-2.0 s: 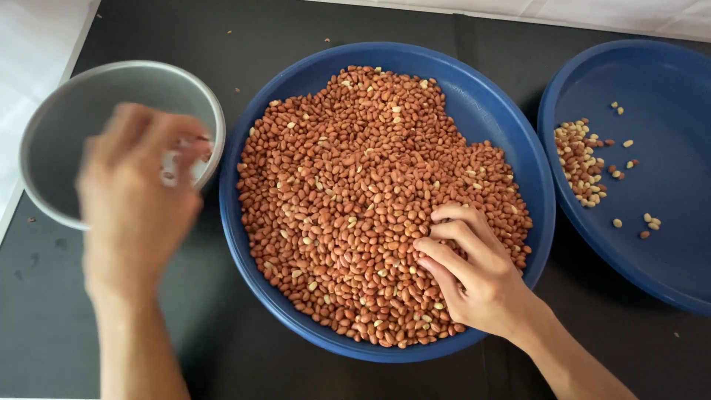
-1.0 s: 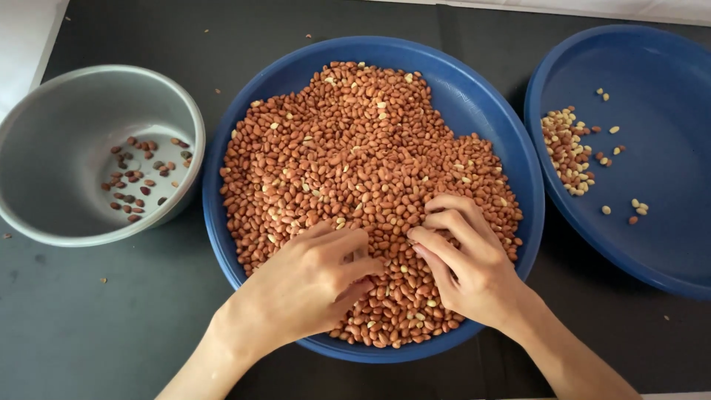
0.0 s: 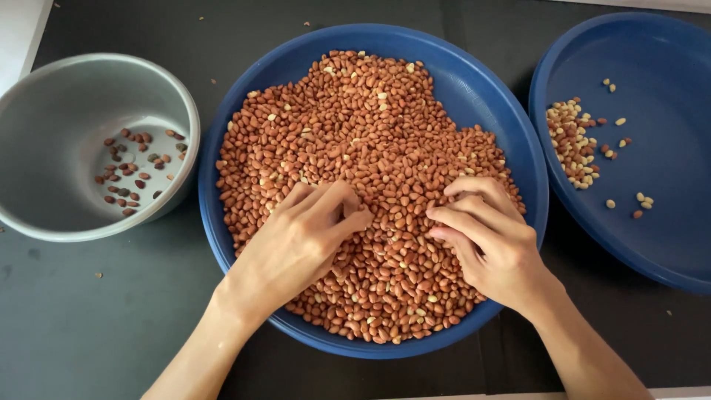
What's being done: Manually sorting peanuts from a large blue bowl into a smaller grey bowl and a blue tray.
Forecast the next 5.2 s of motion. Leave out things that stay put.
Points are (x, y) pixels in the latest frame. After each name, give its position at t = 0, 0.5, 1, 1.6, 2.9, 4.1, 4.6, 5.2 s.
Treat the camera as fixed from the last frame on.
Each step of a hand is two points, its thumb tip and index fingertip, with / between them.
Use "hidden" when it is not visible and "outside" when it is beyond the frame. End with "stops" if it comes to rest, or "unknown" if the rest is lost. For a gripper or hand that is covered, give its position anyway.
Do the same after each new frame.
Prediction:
left hand: (332, 240)/(363, 225) (364, 243)/(368, 246) (339, 288)/(339, 294) (361, 277)/(355, 279) (208, 154)/(203, 155) (364, 251)/(386, 248) (371, 253)/(388, 242) (373, 249)/(383, 234)
right hand: (431, 224)/(429, 214) (384, 297)/(372, 286) (383, 291)/(369, 281) (375, 284)/(380, 277) (405, 268)/(395, 255) (388, 274)/(389, 258) (397, 269)/(394, 255) (396, 271)/(392, 255)

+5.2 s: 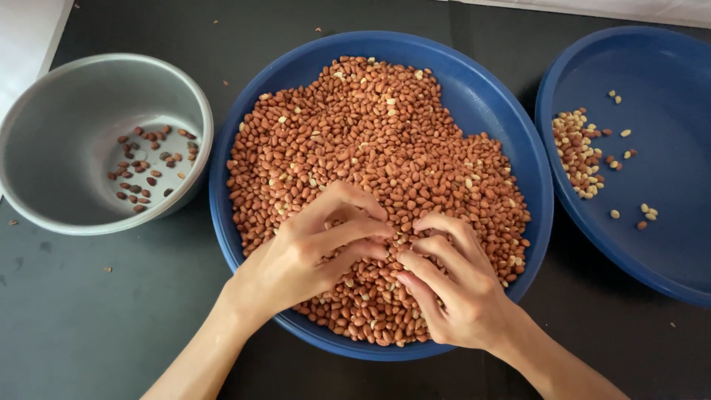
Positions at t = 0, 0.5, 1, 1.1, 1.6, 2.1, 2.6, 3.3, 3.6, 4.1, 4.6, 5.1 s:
left hand: (382, 249)/(393, 234) (200, 124)/(196, 123) (247, 156)/(259, 157) (294, 184)/(300, 186) (371, 284)/(384, 280) (411, 290)/(410, 279) (410, 276)/(406, 270) (421, 276)/(424, 276) (411, 281)/(427, 275) (360, 232)/(368, 232) (383, 241)/(385, 231) (376, 263)/(397, 237)
right hand: (403, 272)/(399, 256) (407, 271)/(399, 258) (406, 265)/(399, 253) (406, 260)/(399, 252) (425, 231)/(417, 237) (427, 247)/(424, 233) (450, 233)/(440, 231) (452, 270)/(463, 269) (449, 266)/(459, 268) (485, 254)/(495, 264) (461, 231)/(471, 243) (451, 231)/(460, 241)

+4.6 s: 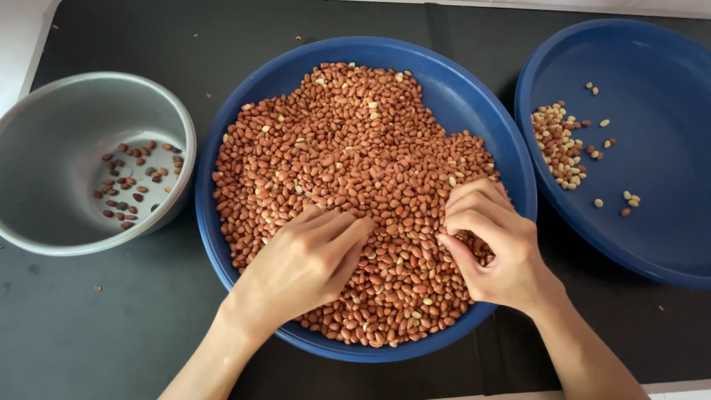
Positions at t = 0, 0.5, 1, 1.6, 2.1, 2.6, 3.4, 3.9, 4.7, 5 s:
left hand: (367, 244)/(368, 234) (364, 265)/(383, 239) (353, 246)/(372, 249) (145, 143)/(141, 165) (289, 229)/(292, 232) (289, 229)/(299, 218) (292, 232)/(296, 230) (301, 230)/(303, 227) (276, 201)/(290, 203) (278, 224)/(277, 233)
right hand: (443, 229)/(452, 240) (433, 230)/(442, 240) (430, 232)/(439, 241) (428, 235)/(436, 242) stops

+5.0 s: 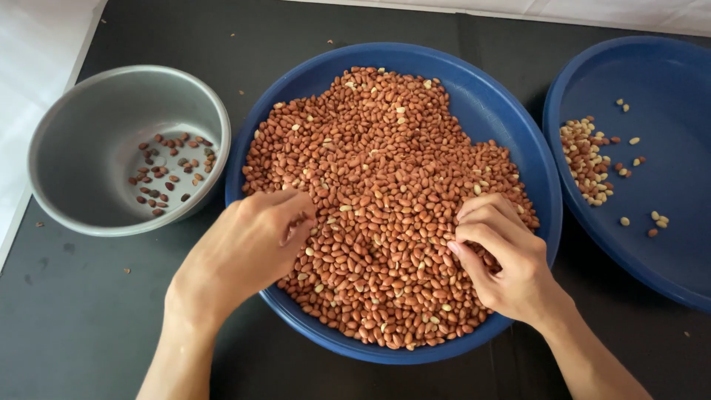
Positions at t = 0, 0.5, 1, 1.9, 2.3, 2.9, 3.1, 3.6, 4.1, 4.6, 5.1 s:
left hand: (306, 219)/(304, 228) (312, 228)/(313, 230) (326, 217)/(326, 221) (199, 144)/(200, 149) (249, 187)/(267, 172) (280, 251)/(293, 253) (279, 251)/(290, 255) (272, 254)/(259, 267) (306, 243)/(314, 245) (318, 238)/(321, 241) (316, 214)/(320, 216)

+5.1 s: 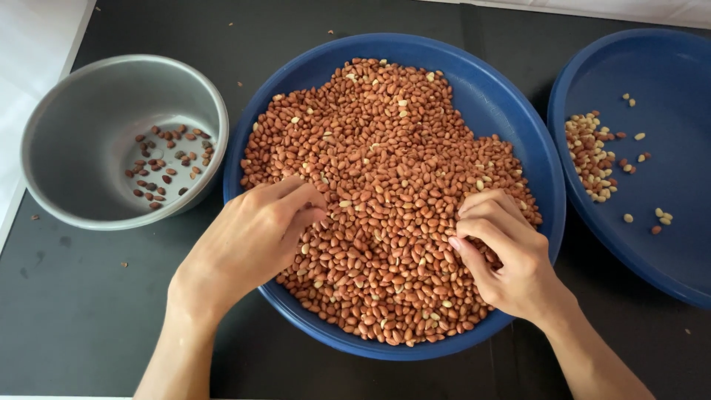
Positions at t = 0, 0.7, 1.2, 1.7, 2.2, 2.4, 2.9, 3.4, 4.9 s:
dark peanut: hidden hidden hidden hidden (337, 219) (337, 217) (179, 133) hidden hidden
left hand: (315, 209)/(319, 211) (320, 223)/(325, 210) (311, 224)/(317, 228) (319, 218)/(314, 226) (332, 218)/(333, 223) (334, 218)/(334, 218) (180, 139)/(163, 151) (297, 197)/(307, 189) (211, 144)/(231, 141)

